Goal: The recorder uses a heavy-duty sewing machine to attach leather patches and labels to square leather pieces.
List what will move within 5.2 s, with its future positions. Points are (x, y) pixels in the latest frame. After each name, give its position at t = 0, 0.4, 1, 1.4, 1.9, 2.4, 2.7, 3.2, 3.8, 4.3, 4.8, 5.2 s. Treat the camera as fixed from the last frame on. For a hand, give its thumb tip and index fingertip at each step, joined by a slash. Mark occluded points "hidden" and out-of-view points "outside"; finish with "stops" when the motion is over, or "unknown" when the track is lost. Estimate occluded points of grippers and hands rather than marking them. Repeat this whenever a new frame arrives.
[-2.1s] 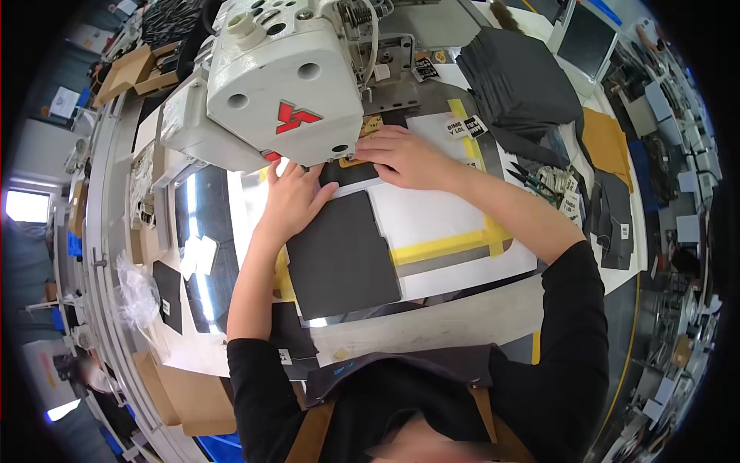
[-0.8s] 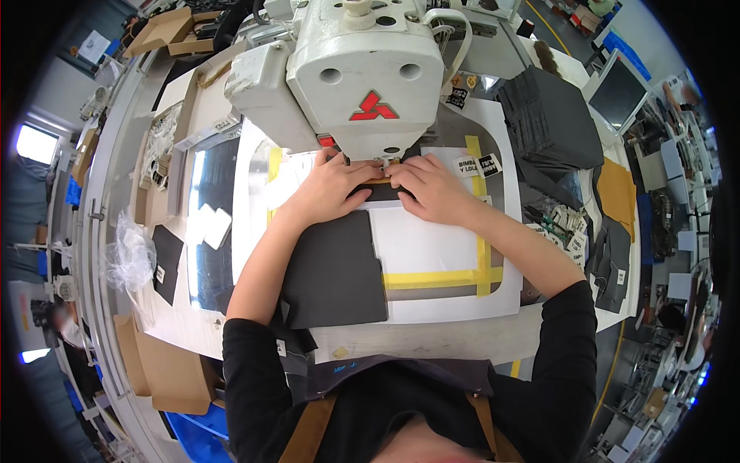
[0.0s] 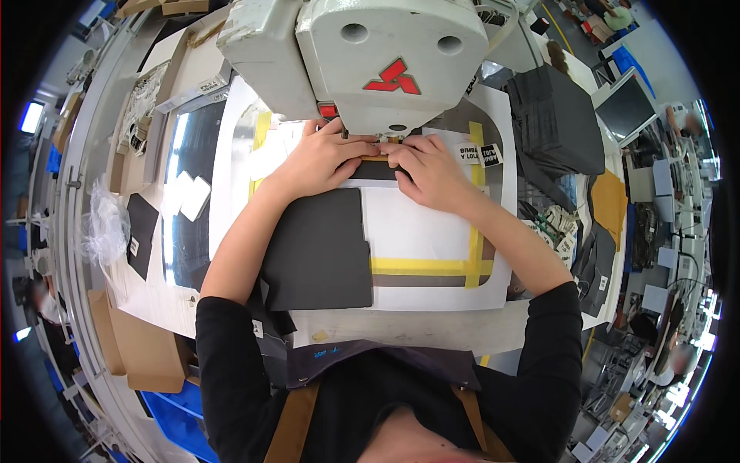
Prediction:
black leather piece with brand label: (375, 169) (377, 169) (378, 166) (378, 167) (373, 150) (380, 151) (390, 150) (393, 149) (394, 149) (396, 147) (418, 188) (376, 251)
left hand: (355, 159)/(373, 153) (359, 163)/(371, 153) (357, 164)/(371, 153) (348, 161)/(369, 154) (333, 146)/(365, 136) (334, 151)/(366, 133) (334, 171)/(336, 173) (350, 176)/(366, 166) (362, 172)/(367, 167) (371, 168)/(379, 156) (376, 237)/(386, 223) (371, 290)/(383, 285)
right hand: (400, 174)/(395, 163) (400, 173)/(396, 163) (407, 173)/(404, 170) (406, 173)/(406, 170) (407, 152)/(407, 149) (405, 152)/(409, 147) (421, 162)/(428, 161) (431, 166)/(435, 163) (418, 181)/(430, 159) (422, 173)/(424, 174) (450, 232)/(446, 222) (443, 263)/(443, 254)

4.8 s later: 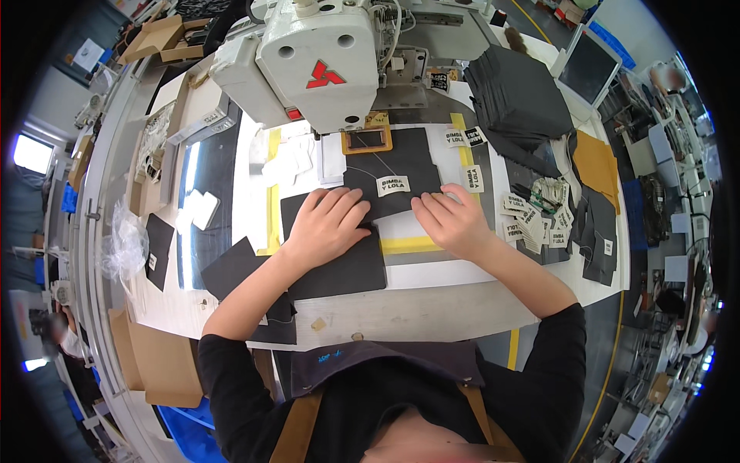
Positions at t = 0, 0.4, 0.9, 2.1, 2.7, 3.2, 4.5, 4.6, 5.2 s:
black leather piece with brand label: (391, 176) (357, 232) (345, 231) (348, 239) (371, 237) (382, 235) (248, 297) (243, 302) (245, 302)
thread snips: (541, 201) (541, 201) (541, 201) (536, 190) (429, 155) (390, 168) (505, 161) (506, 163) (545, 173)
left hand: (361, 227)/(366, 210) (358, 270)/(366, 262) (353, 285)/(366, 272) (356, 287)/(371, 274) (392, 279)/(410, 265) (411, 277)/(424, 262) (212, 320)/(217, 320) (213, 330)/(218, 328) (239, 279)/(227, 258)
right hand: (429, 212)/(422, 203) (425, 241)/(421, 230) (330, 440)/(322, 426) (533, 195)/(537, 184) (427, 168)/(424, 141) (405, 167)/(400, 161) (495, 165)/(502, 151) (500, 167)/(508, 153) (533, 169)/(542, 159)

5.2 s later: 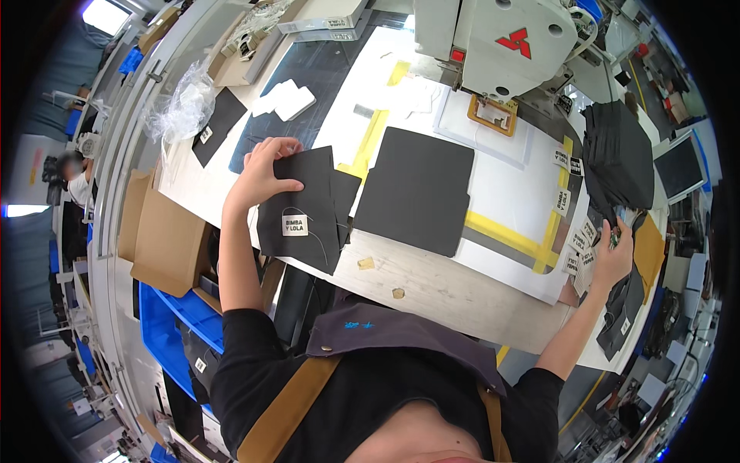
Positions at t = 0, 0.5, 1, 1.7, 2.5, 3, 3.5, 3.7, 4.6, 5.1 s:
black leather piece with brand label: (298, 208) (289, 193) (264, 201) (290, 175) (277, 162) stops
black leather piece with brand label: (345, 199) (333, 186) (273, 229) (330, 184) (333, 150) stops
small white backing patch: hidden hidden hidden hidden hidden (386, 95) (407, 94) (455, 126) (490, 144) (487, 147)
left hand: (298, 184)/(295, 158) (295, 151)/(300, 144) (242, 168)/(257, 167) (291, 134)/(306, 115) (387, 103)/(386, 83) (392, 104)/(384, 90) (412, 97)/(404, 96) (453, 125)/(452, 122) (472, 148)/(475, 148) (467, 150)/(472, 147)
right hand: (607, 222)/(617, 218) (610, 226)/(619, 225) (608, 227)/(618, 225) (603, 228)/(613, 225) (600, 230)/(607, 223) (612, 232)/(617, 223) (541, 194)/(545, 178) (504, 166)/(516, 141) (505, 159)/(503, 152) (498, 171)/(496, 159)

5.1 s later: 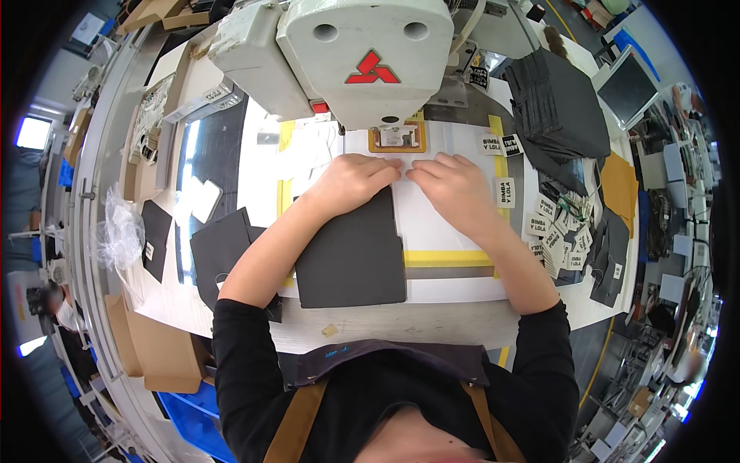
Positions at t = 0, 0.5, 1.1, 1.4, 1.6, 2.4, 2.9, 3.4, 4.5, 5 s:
small white backing patch: (405, 167) (400, 160) (398, 138) stops
left hand: (385, 180)/(389, 175) (382, 178)/(386, 170) (383, 184)/(382, 180) (396, 178)/(397, 163) (398, 181)/(401, 154) (400, 186)/(407, 150) (398, 179)/(410, 149) (406, 176)/(409, 150) (386, 164)/(407, 144) (378, 252)/(376, 235)
right hand: (426, 187)/(419, 176) (396, 201)/(404, 173) (388, 202)/(400, 165) (387, 200)/(397, 163) (385, 201)/(396, 165) (384, 201)/(396, 160) (386, 198)/(398, 163) (382, 204)/(396, 168) (485, 249)/(483, 236) (481, 256)/(483, 239)

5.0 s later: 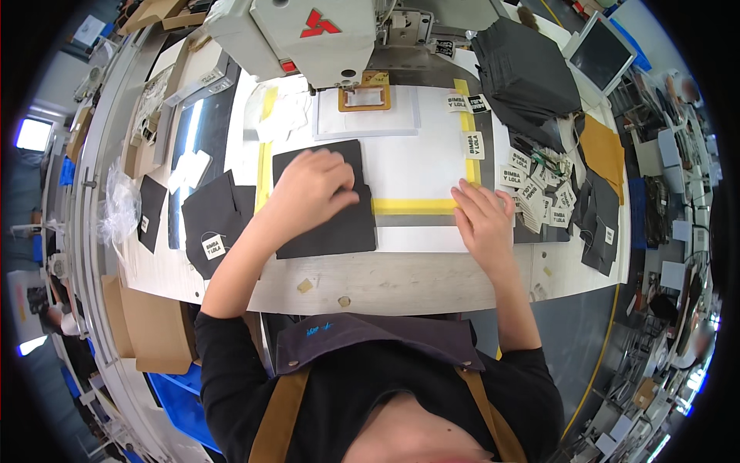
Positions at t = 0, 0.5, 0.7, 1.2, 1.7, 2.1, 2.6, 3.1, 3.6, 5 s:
plain black leather piece: (324, 203) (321, 186) (322, 185) (324, 192) (324, 193) (325, 190) (324, 189) (347, 199) (438, 141) (368, 109)
left hand: (350, 203)/(346, 184) (334, 237)/(326, 227) (335, 238)/(327, 229) (329, 246)/(331, 233) (326, 242)/(330, 236) (318, 239)/(320, 236) (315, 231)/(324, 224) (317, 253)/(329, 246) (381, 171)/(394, 164) (324, 144)/(335, 131)
right hand: (458, 212)/(457, 194) (390, 246)/(391, 213) (366, 236)/(369, 215) (369, 238)/(369, 227) (369, 239)/(369, 228) (369, 238)/(369, 225) (374, 169)/(353, 169) (400, 213)/(372, 167) (476, 169)/(478, 122) (415, 132)/(395, 117)

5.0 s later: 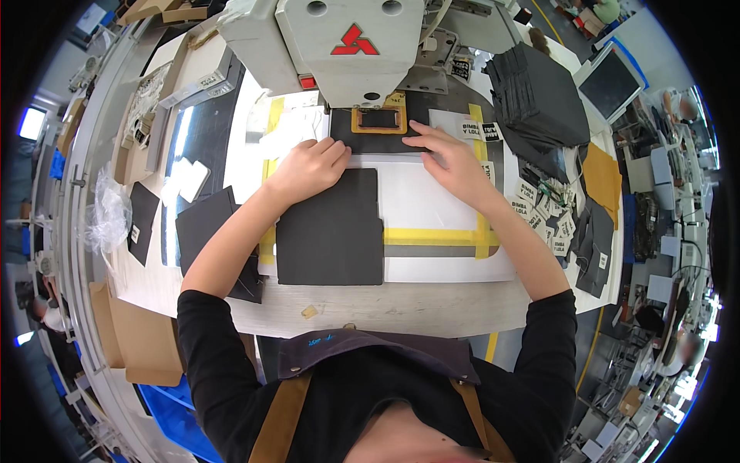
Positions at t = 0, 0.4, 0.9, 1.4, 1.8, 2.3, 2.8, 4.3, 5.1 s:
left hand: (330, 162)/(342, 150) (328, 166)/(342, 151) (332, 161)/(333, 146) (334, 170)/(330, 153) (332, 170)/(333, 150) (331, 170)/(333, 158) stops
right hand: (426, 158)/(407, 141) (418, 158)/(407, 144) (423, 166)/(414, 148) (424, 171)/(421, 154) (424, 171)/(420, 154) (431, 174)/(421, 156) (428, 157)/(423, 139) (429, 166)/(431, 161) (471, 140)/(463, 126)

